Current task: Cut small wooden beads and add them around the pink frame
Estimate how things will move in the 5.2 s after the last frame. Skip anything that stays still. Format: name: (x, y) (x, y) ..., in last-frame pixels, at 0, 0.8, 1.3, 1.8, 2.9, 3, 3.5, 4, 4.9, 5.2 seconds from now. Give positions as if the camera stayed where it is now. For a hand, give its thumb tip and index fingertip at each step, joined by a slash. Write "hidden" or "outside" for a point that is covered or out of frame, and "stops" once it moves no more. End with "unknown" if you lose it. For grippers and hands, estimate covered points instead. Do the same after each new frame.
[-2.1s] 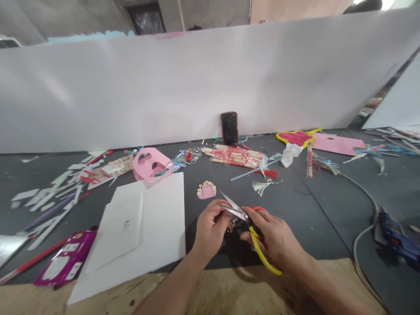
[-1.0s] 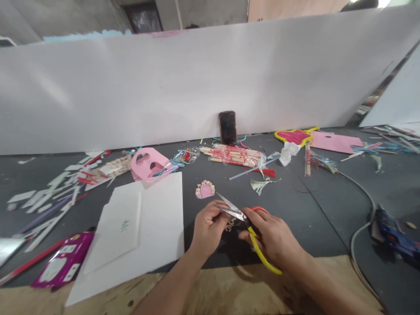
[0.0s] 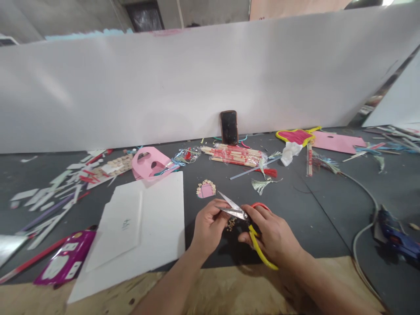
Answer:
left hand: (229, 209)/(233, 213) (230, 211)/(234, 214) (232, 211)/(234, 221) (231, 211)/(234, 225) (234, 210)/(235, 222) (234, 210)/(235, 219) (231, 210)/(233, 215) (234, 210)/(235, 218) (233, 209)/(234, 213) (234, 210)/(235, 214)

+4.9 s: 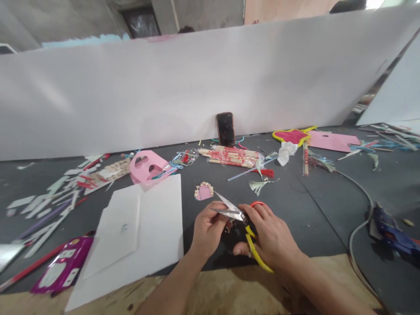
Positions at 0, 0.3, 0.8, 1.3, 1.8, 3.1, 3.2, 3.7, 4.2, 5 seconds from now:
scissors with red and yellow handles: (246, 221) (245, 220) (245, 221) (247, 224) (246, 221) (269, 197) stops
thin wooden stick: (225, 211) (225, 210) (225, 210) (226, 213) (225, 209) hidden hidden hidden hidden (238, 205)
pile of small wooden beads: (228, 227) (228, 227) (228, 227) (228, 227) (228, 227) (228, 227) (228, 227) (228, 226) (227, 221) (241, 218)
left hand: (229, 210)/(231, 214) (230, 211)/(232, 215) (228, 211)/(231, 215) (229, 213)/(234, 217) (228, 209)/(232, 216) (201, 191)/(206, 194) (202, 191)/(207, 194) (207, 194)/(211, 198) (209, 194)/(213, 198) (239, 208)/(241, 206)
right hand: (235, 240)/(240, 207) (235, 233)/(239, 208) (235, 237)/(239, 209) (238, 229)/(241, 216) (239, 230)/(240, 215) (232, 181)/(235, 175) (232, 182)/(234, 176) (234, 214)/(232, 219) (227, 220)/(228, 213) (281, 218)/(279, 208)

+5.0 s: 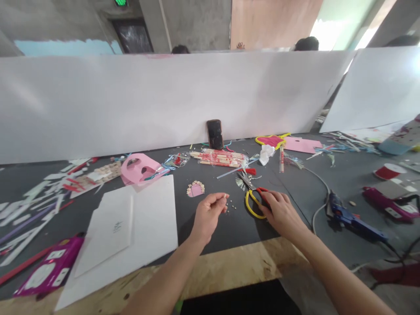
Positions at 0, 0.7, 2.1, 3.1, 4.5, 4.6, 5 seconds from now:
scissors with red and yellow handles: (253, 191) (275, 185) (253, 194) (240, 204) (241, 206) stops
left hand: (227, 197)/(228, 197) (224, 199)/(225, 200) (203, 212)/(206, 215) (225, 194)/(224, 197) (224, 198)/(226, 201) stops
right hand: (262, 206)/(260, 198) (268, 193)/(267, 177) (243, 203)/(246, 188) (237, 210)/(236, 196) (234, 215)/(235, 197) (235, 213)/(235, 197) (236, 211)/(236, 200)

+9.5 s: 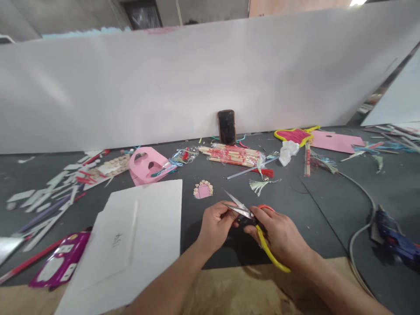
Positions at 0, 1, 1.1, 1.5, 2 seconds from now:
scissors with red and yellow handles: (255, 221) (257, 222) (257, 222) (262, 204) (282, 190)
thin wooden stick: (235, 210) (236, 210) (236, 211) (224, 194) (226, 194)
left hand: (238, 209)/(242, 216) (237, 209)/(241, 221) (236, 209)/(241, 220) (222, 193)/(226, 196) (227, 197)/(228, 197)
right hand: (248, 226)/(248, 212) (251, 228)/(246, 212) (250, 229)/(245, 213) (256, 209)/(256, 197) (272, 195)/(276, 181)

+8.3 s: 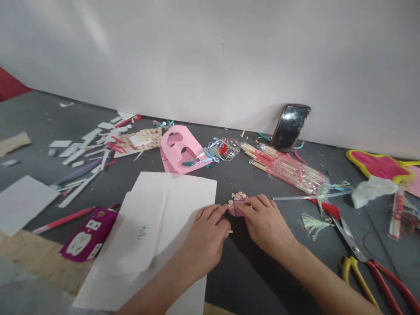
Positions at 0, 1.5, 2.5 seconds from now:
thin wooden stick: (230, 232) (236, 238) (226, 213)
left hand: (221, 230)/(228, 233) (227, 236)/(234, 240) (225, 213)/(227, 219)
right hand: (247, 213)/(237, 210) (267, 214)/(250, 206) (245, 185)/(242, 188)

